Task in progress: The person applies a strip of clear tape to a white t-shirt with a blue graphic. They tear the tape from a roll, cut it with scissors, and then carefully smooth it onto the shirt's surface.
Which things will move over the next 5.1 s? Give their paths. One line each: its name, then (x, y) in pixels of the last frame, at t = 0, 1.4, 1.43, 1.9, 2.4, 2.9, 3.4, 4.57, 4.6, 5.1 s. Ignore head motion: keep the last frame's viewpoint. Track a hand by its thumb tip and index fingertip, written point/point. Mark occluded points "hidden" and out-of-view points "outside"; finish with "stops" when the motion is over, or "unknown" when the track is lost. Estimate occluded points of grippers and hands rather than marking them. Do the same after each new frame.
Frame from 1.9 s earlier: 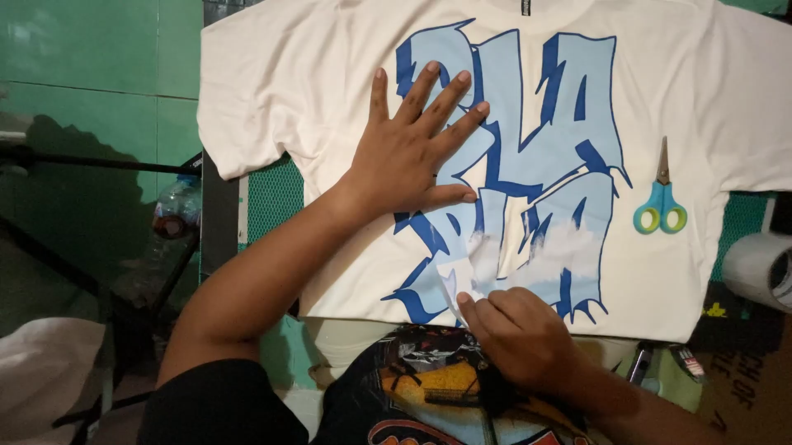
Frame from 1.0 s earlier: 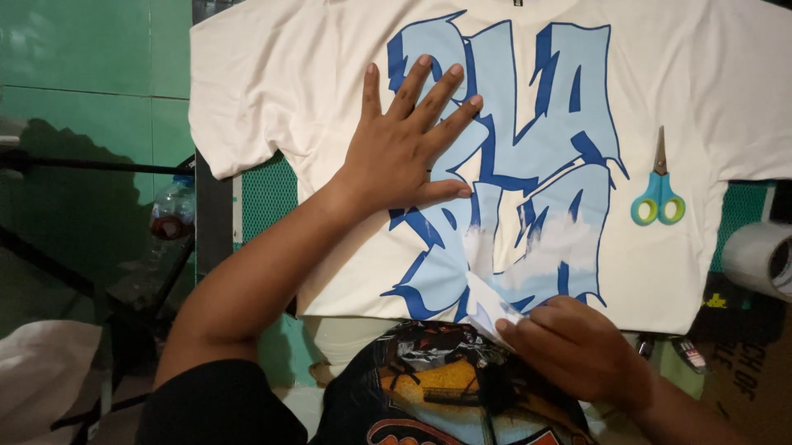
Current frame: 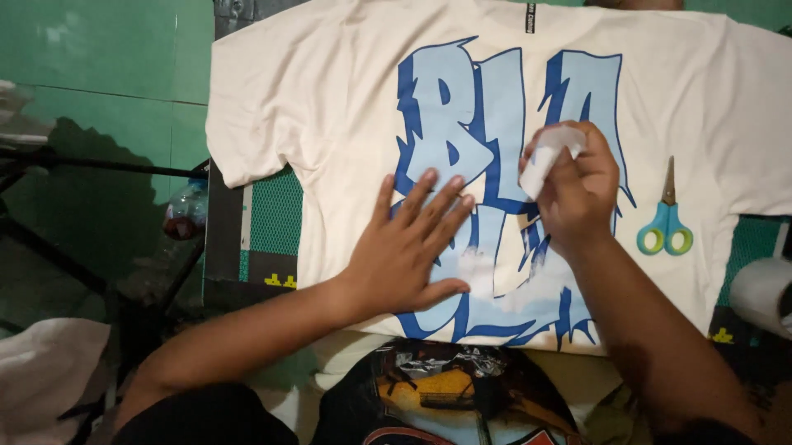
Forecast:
crumpled whitish piece of used tape: (549, 153) (560, 172) (565, 169) (568, 136) (567, 146) (566, 180) hidden (555, 158) stops
left hand: (474, 287)/(472, 196) (485, 186)/(474, 166) (485, 164)/(478, 142) (459, 83)/(472, 71) (455, 103)/(468, 96) (464, 103)/(473, 97) (469, 103)/(474, 99) (506, 153)/(511, 144) (506, 153)/(511, 144) (493, 155)/(501, 94)
right hand: (552, 148)/(549, 134) (552, 166)/(542, 159) (555, 163)/(540, 151) (571, 140)/(543, 119) (572, 140)/(538, 155) (589, 148)/(547, 183) (544, 153)/(529, 132) (544, 156)/(520, 164) (548, 155)/(524, 165) (566, 152)/(517, 164)

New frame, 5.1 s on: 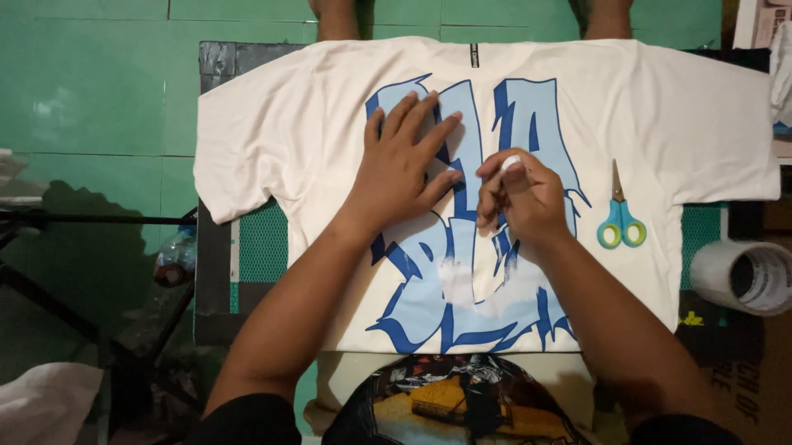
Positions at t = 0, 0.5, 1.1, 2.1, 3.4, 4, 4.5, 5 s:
crumpled whitish piece of used tape: (511, 163) (554, 168) (575, 211) hidden hidden (767, 250) outside (791, 290)
left hand: (460, 170)/(460, 117) (466, 183)/(451, 116) (502, 236)/(508, 160) (496, 217)/(494, 148) (495, 214)/(495, 149) (496, 219)/(500, 151) (506, 256)/(543, 196) (514, 267)/(542, 206)
right hand: (518, 159)/(481, 174) (578, 152)/(534, 182) (561, 216)/(561, 191) (576, 208)/(555, 212) (585, 223)/(583, 209) (752, 258)/outside outside (784, 297)/outside

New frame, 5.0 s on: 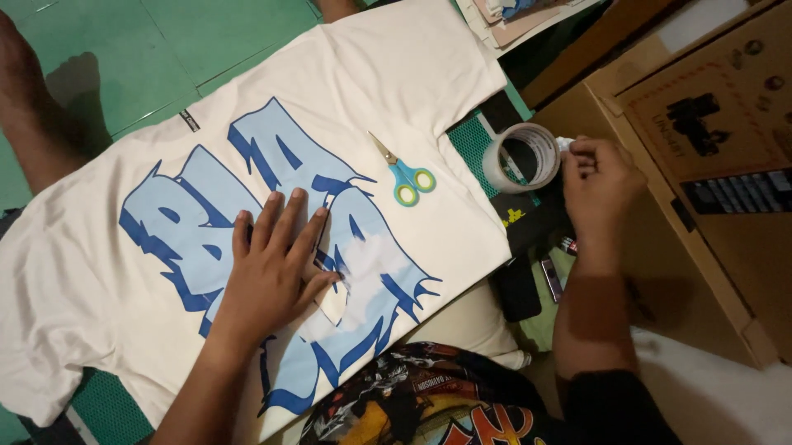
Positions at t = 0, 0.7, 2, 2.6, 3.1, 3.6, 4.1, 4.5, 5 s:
roll of clear tape: (522, 158) (521, 159) (255, 187) (222, 214) (225, 212) (235, 214) (245, 223) (248, 225) (264, 223)
left hand: (339, 275)/(323, 212) (338, 274)/(322, 212) (220, 259)/(160, 198) (208, 257)/(154, 216) (204, 252)/(161, 230) (195, 240)/(183, 230) (202, 234)/(198, 227) (195, 238)/(192, 227) (209, 244)/(205, 235)
right hand: (565, 153)/(574, 147) (560, 166)/(558, 152) (284, 205)/(277, 203) (253, 230)/(244, 227) (254, 232)/(245, 226) (251, 238)/(226, 216) (254, 263)/(217, 224) (269, 253)/(225, 213) (277, 244)/(248, 223)

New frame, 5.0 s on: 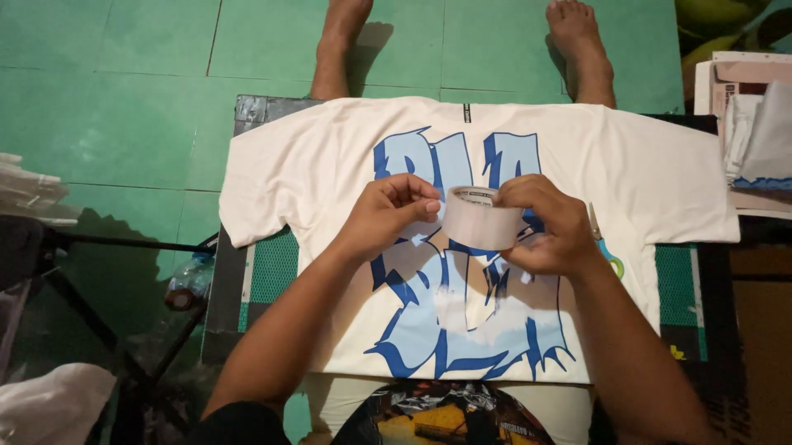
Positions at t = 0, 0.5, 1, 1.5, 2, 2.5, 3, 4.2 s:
roll of clear tape: (483, 218) (483, 225) (496, 224) (518, 240) (552, 245) (564, 242) (574, 236) (588, 237)
left hand: (442, 206)/(441, 198) (440, 200)/(442, 202) (431, 194)/(435, 198) (425, 194)/(430, 198) (428, 194)/(429, 203) (411, 182)/(414, 188) (390, 177)/(391, 180) (347, 200)/(350, 203)
right hand: (493, 239)/(499, 211) (497, 244)/(503, 223) (503, 246)/(515, 222) (521, 281)/(539, 247) (544, 279)/(568, 246) (559, 270)/(581, 236) (561, 262)/(588, 227) (565, 265)/(585, 219)

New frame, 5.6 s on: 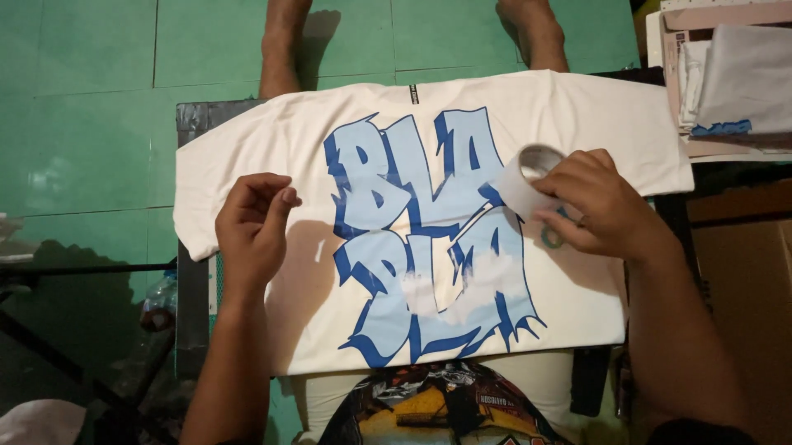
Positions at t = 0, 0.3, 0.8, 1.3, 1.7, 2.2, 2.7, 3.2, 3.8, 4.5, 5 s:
roll of clear tape: (530, 180) (522, 179) (524, 184) (499, 192) (535, 186) (535, 209) stops
blue and green scissors: (552, 220) (552, 220) (552, 220) (552, 220) (552, 220) (552, 220) (552, 220) (558, 218) (612, 228) (496, 277) (492, 259)
left hand: (290, 190)/(289, 182) (269, 190)/(268, 188) (274, 195)/(272, 198) (257, 170)/(252, 173) (292, 173)/(279, 179) (305, 199)/(302, 204) (315, 227)/(314, 226) (313, 231)/(305, 228) stops
right hand: (539, 217)/(537, 193) (525, 211)/(526, 200) (509, 215)/(517, 210) (522, 213)/(515, 208) (519, 220)/(522, 218) (512, 227)/(518, 242) (539, 245)/(541, 248) (569, 242)/(576, 234) (618, 251)/(630, 247) (507, 291)/(482, 309) (498, 275)/(478, 292)

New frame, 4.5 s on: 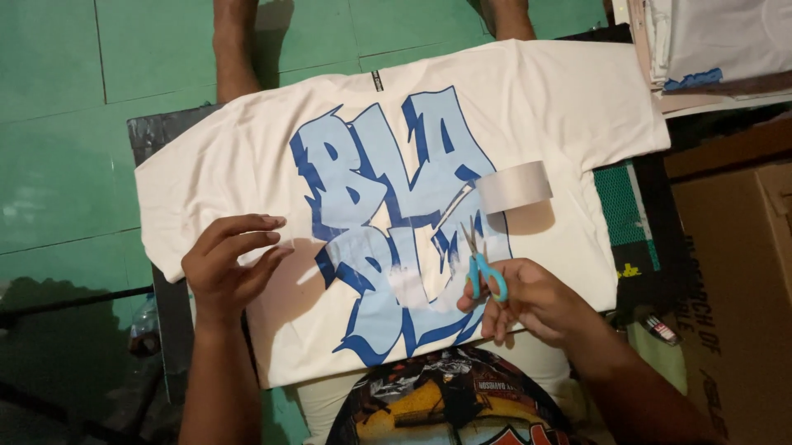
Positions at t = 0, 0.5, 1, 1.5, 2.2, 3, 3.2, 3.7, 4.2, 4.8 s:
blue and green scissors: (479, 263) (473, 245) (470, 247) (469, 248) (472, 251) stops
left hand: (289, 244)/(279, 239) (288, 245)/(276, 240) (286, 244)/(278, 241) (288, 243)/(279, 240) (289, 242)/(279, 241) (299, 270)/(285, 254) (306, 278)/(292, 255) (307, 279)/(306, 268) (310, 262)/(305, 258) (304, 270)/(308, 264)
right hand: (491, 277)/(469, 296) (481, 261)/(464, 280) (473, 268)/(464, 286) (472, 273)/(466, 286) (476, 269)/(470, 290) (478, 268)/(475, 289) stops

